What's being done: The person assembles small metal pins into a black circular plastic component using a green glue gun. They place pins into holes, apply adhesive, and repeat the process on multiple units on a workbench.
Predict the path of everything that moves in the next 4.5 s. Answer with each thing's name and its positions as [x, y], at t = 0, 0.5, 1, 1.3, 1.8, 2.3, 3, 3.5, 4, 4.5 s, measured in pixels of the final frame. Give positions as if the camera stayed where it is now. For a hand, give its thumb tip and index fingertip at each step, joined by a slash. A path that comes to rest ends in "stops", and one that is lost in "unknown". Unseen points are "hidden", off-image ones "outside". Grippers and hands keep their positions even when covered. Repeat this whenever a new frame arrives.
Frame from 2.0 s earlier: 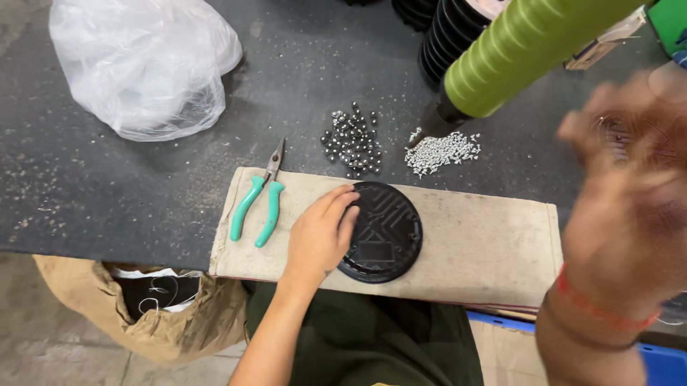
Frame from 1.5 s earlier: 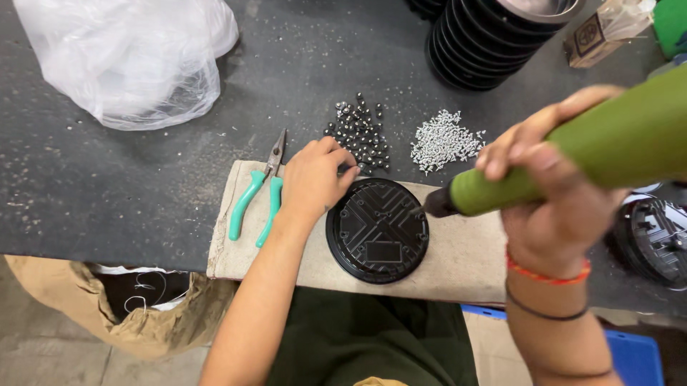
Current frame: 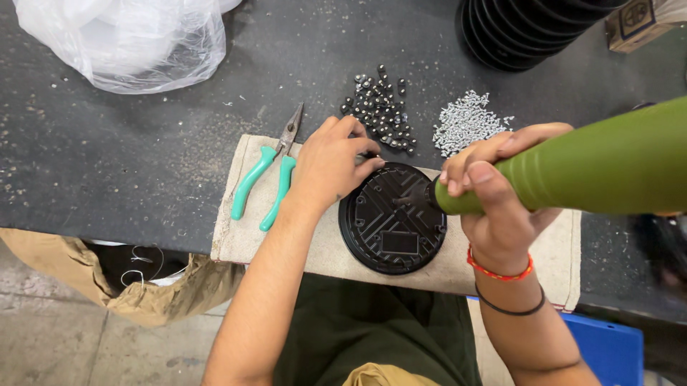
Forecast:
green electric screwdriver: [558, 174] [543, 182] [557, 147] [595, 182] [600, 182] [593, 171] [566, 164] [562, 169] [559, 161] [553, 170]
left hand: [381, 163]/[375, 153] [363, 154]/[364, 143] [363, 143]/[363, 139] [397, 198]/[394, 192] [397, 203]/[407, 193] [399, 209]/[399, 199] [396, 212]/[398, 204] [396, 213]/[400, 203] [395, 215]/[399, 203] [373, 199]/[371, 175]
right hand: [486, 163]/[518, 148] [483, 168]/[514, 149] [475, 151]/[506, 137] [536, 172]/[570, 157] [516, 182]/[547, 174] [512, 171]/[544, 161] [501, 157]/[531, 149] [499, 161]/[530, 154] [494, 157]/[523, 149] [504, 158]/[533, 152]

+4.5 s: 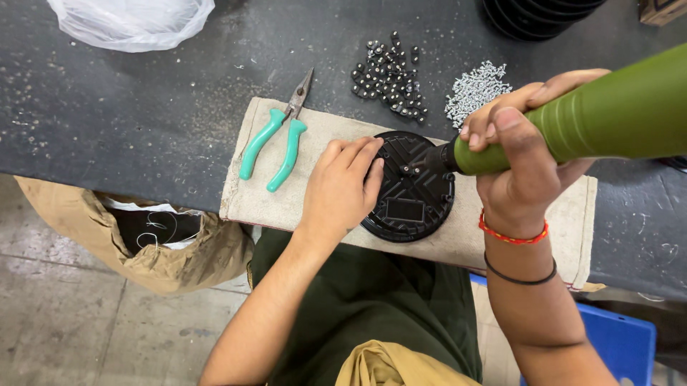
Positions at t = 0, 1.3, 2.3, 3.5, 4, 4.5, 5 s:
green electric screwdriver: [564, 127] [534, 128] outside stops
black round plastic housing: [403, 187] [401, 186] [415, 206] [419, 187] [419, 187] [419, 187] [470, 199]
white plastic disc: hidden hidden hidden outside [438, 212] [466, 197] [452, 224]
left hand: [380, 163]/[378, 138] [381, 166]/[379, 141] [382, 166]/[376, 148] outside [440, 243]/[457, 188] [354, 193]/[347, 168] [441, 209]/[448, 174]
right hand: [512, 111]/[543, 104] [506, 125]/[535, 109] [592, 145]/[563, 136] [488, 147]/[483, 142] [460, 219]/[466, 196] [498, 215]/[511, 195] [471, 227]/[486, 208]

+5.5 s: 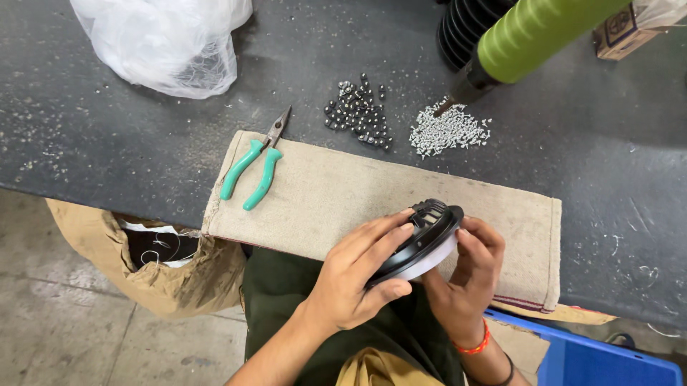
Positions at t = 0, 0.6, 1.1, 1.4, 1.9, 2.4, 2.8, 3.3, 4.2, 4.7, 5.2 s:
green electric screwdriver: [521, 41] [521, 41] [521, 41] [521, 41] [521, 41] [521, 41] [521, 41] [521, 41] [521, 41] [650, 150] [623, 217]
black round plastic housing: [416, 242] [406, 254] [397, 261] [396, 261] [409, 254] [407, 256] [402, 252] [397, 254] [409, 251] stops
left hand: [412, 293]/[406, 226] [387, 280]/[404, 243] [391, 291]/[394, 244] [389, 290]/[394, 243] [408, 284]/[399, 236] [405, 284]/[391, 243] [402, 278]/[393, 237] [402, 271]/[402, 230] [411, 268]/[402, 226] [406, 264]/[396, 223] [410, 263]/[398, 220]
right hand: [425, 255]/[458, 230] [412, 257]/[459, 228] [407, 263]/[415, 238] [403, 268]/[415, 238] [448, 156]/[449, 150] [434, 159]/[435, 152] [459, 250]/[453, 239] [438, 267]/[423, 257] [474, 220]/[473, 207] [618, 141]/[635, 121] [616, 199]/[627, 187]

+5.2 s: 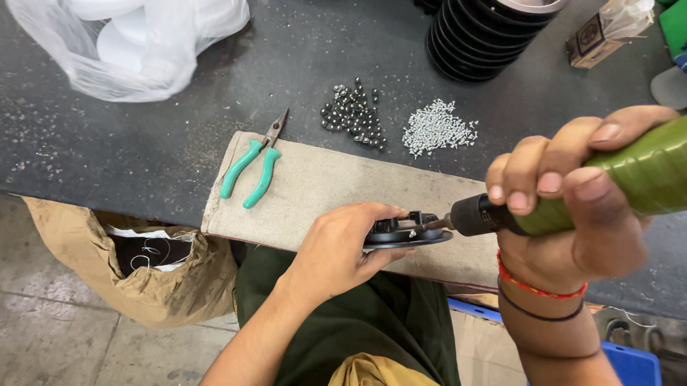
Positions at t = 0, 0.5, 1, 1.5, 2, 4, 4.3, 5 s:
green electric screwdriver: [596, 191] [593, 188] [597, 107] [584, 34] stops
black round plastic housing: [404, 232] [404, 228] [400, 239] [397, 243] [405, 234] [395, 244] stops
left hand: [405, 252]/[393, 210] [406, 250]/[396, 209] [398, 262]/[387, 221] [395, 267]/[379, 229] [401, 256]/[391, 218] [392, 260]/[377, 225] stops
right hand: [589, 175]/[598, 165] [591, 176]/[604, 159] [495, 169]/[499, 138] [395, 156]/[390, 149] [350, 130]/[350, 131] unknown

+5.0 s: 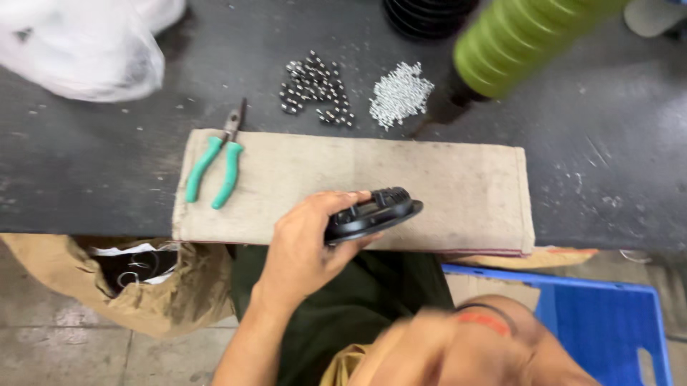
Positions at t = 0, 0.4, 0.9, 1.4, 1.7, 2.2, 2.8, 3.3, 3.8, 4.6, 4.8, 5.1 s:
green electric screwdriver: [505, 45] [505, 45] [505, 45] [505, 45] [505, 45] [505, 45] [505, 45] [505, 45] [505, 45] [569, 138] [561, 141] [553, 137]
black round plastic housing: [371, 216] [372, 213] [380, 200] [389, 191] [385, 190] [379, 207] [361, 219] [361, 211] [363, 212] [374, 202] stops
left hand: [371, 234]/[348, 200] [372, 234]/[353, 196] [372, 216]/[363, 181] [389, 210]/[369, 177] [389, 210]/[366, 177] [369, 232]/[366, 188] [377, 238]/[362, 198] [373, 230]/[360, 189] [377, 230]/[360, 190] [378, 221]/[360, 184] stops

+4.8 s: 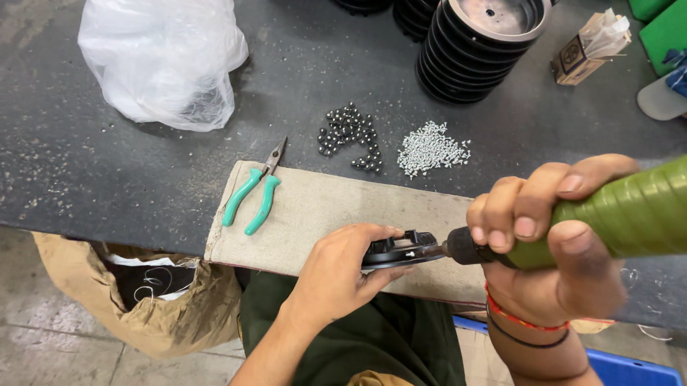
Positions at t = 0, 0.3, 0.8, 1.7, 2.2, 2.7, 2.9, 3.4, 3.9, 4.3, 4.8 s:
green electric screwdriver: [590, 223] [585, 220] [574, 211] [580, 130] [542, 70] stops
black round plastic housing: [399, 250] [398, 250] [397, 247] [360, 224] [389, 254] [386, 275] [389, 272] [388, 258] [388, 261] [392, 258] [384, 255]
left hand: [404, 270]/[389, 232] [404, 269]/[390, 233] [408, 266]/[391, 228] [343, 235]/[324, 213] [375, 278]/[366, 229] [385, 300]/[379, 257] [391, 296]/[380, 251] [389, 279]/[377, 239] [391, 286]/[378, 242] [397, 282]/[383, 238] [390, 270]/[387, 233]
right hand: [575, 233]/[569, 209] [565, 231]/[561, 206] [519, 222]/[539, 189] [437, 226]/[456, 162] [402, 271]/[409, 241] [389, 284]/[399, 257] [410, 288]/[407, 254] [442, 170]/[446, 156] [426, 174]/[428, 170] [436, 245]/[433, 235] [426, 264]/[408, 258]

